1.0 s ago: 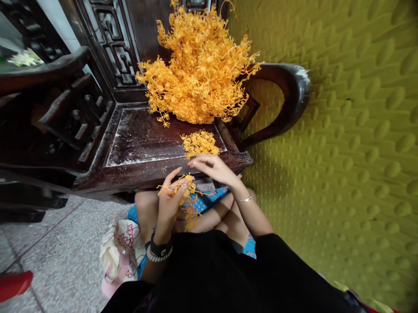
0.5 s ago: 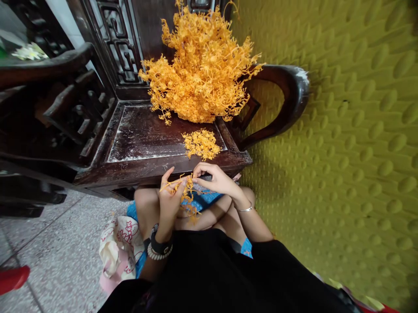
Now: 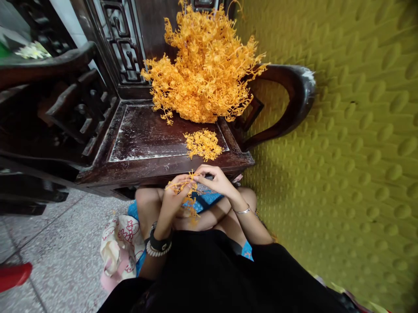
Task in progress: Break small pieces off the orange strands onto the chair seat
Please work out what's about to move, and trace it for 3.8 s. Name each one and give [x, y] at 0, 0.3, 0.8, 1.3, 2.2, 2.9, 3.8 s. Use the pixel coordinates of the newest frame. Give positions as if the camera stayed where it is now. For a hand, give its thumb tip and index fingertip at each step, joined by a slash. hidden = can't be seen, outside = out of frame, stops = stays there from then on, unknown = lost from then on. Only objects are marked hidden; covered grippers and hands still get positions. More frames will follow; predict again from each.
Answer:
left hand: [192, 183]/[190, 177] [193, 182]/[192, 179] [190, 181]/[194, 188] [189, 180]/[191, 188] [178, 178]/[181, 180] [175, 174]/[180, 166] [175, 183]/[169, 172]
right hand: [193, 177]/[193, 180] [194, 176]/[193, 177] [195, 181]/[198, 183] [191, 182]/[198, 187] [214, 140]/[219, 148] [204, 157]/[203, 159] [196, 174]/[198, 183]

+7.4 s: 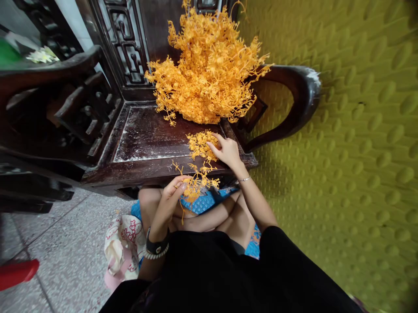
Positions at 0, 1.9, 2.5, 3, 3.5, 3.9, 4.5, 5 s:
branching orange strand: [195, 181] [204, 229] [196, 184] [195, 183] [190, 186] [192, 188] [199, 201] [198, 200]
small orange sprig: hidden [230, 174] [216, 138] [213, 143] hidden hidden hidden hidden
left hand: [186, 184]/[190, 178] [192, 189]/[186, 207] [181, 183]/[187, 189] [178, 183]/[184, 189] [184, 183]/[189, 182] [199, 194]/[200, 192] [203, 193]/[205, 202] [197, 191]/[200, 200]
right hand: [208, 143]/[211, 135] [224, 171]/[225, 186] [218, 136]/[218, 139] [213, 144]/[213, 144] [195, 204]/[191, 190] [196, 191]/[202, 193] [202, 186]/[204, 190] [198, 190]/[195, 183]

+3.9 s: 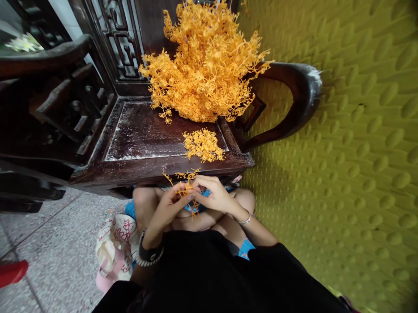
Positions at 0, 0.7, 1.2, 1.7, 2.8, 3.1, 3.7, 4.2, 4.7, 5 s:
branching orange strand: [186, 189] [193, 202] [192, 202] [190, 199] [186, 215] [188, 208] [191, 192] [189, 189] [184, 191] [186, 191]
small orange sprig: hidden hidden hidden hidden hidden hidden [215, 136] [210, 146] hidden hidden
left hand: [194, 195]/[194, 193] [197, 195]/[199, 203] [192, 192]/[195, 201] [196, 199]/[194, 209] unknown
right hand: [190, 193]/[197, 195] [196, 187]/[199, 192] [192, 192]/[190, 184] [195, 192]/[195, 195] [196, 195]/[196, 198] [197, 190]/[200, 194] [218, 138]/[216, 137] [208, 153]/[205, 146] [187, 194]/[183, 191] [189, 186]/[191, 187]

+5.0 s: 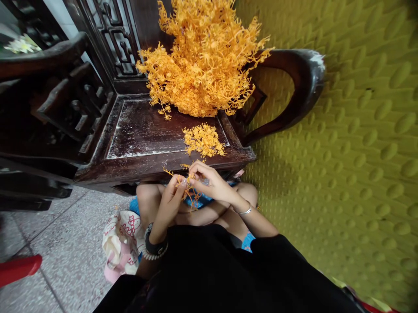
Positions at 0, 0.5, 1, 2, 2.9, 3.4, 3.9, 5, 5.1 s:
branching orange strand: [186, 185] [185, 187] [200, 230] [193, 209] [188, 212] [186, 193] [198, 213] [225, 227] [230, 230]
small orange sprig: hidden hidden [198, 187] [212, 135] hidden hidden hidden hidden hidden
small orange sprig: hidden hidden hidden hidden hidden hidden hidden [179, 201] [187, 178]
left hand: [186, 180]/[188, 184] [188, 180]/[188, 190] [172, 193]/[170, 207] [160, 175]/[159, 188] [142, 158]/[153, 167] [168, 192]/[166, 182] [185, 189]/[187, 190] [181, 183]/[179, 202] [185, 170]/[186, 182]
right hand: [189, 180]/[191, 181] [187, 179]/[190, 181] [198, 188]/[198, 193] [209, 138]/[211, 137] [186, 195]/[186, 195] [183, 186]/[189, 193] [188, 194]/[196, 199] unknown

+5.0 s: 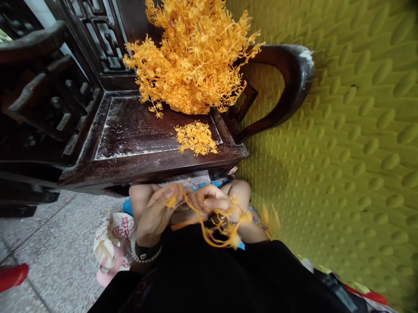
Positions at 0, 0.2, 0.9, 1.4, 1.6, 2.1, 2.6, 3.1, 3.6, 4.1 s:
branching orange strand: [218, 226] [223, 229] [231, 202] [215, 171] [206, 176] [189, 190] [188, 193] [176, 203] [179, 208] [199, 204]
small orange sprig: [171, 202] [179, 178] [190, 140] hidden hidden hidden hidden hidden hidden hidden
small orange sprig: hidden hidden hidden hidden hidden hidden hidden hidden [180, 181] [176, 144]
left hand: [173, 184]/[171, 203] [176, 170]/[178, 182] [194, 143]/[194, 134] [188, 174]/[196, 162] [180, 168]/[198, 165] [179, 177]/[179, 181] [182, 178]/[184, 189] [179, 177]/[187, 179] [171, 174]/[178, 181] [173, 144]/[178, 146]

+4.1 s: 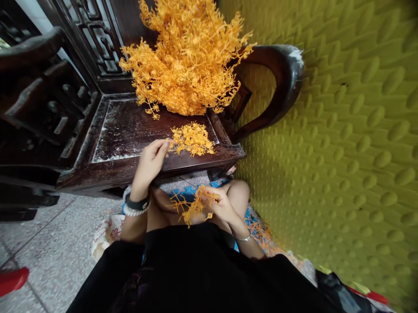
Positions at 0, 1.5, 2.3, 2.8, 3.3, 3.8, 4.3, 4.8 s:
branching orange strand: [195, 204] [190, 196] [195, 198] [196, 184] [208, 190] [202, 182] [197, 180] [244, 161]
handful of small orange sprigs: hidden hidden [146, 176] [168, 192] [158, 192] [147, 192] [181, 188] [137, 195]
left hand: [168, 144]/[174, 147] [181, 172]/[171, 183] [146, 168]/[141, 174] [180, 185]/[179, 193] unknown
right hand: [201, 194]/[200, 201] [194, 194]/[203, 203] [203, 193]/[209, 203] [202, 182]/[209, 193] [216, 183]/[219, 193] [210, 176]/[214, 186] [202, 182]/[206, 191] [244, 164]/[247, 177]

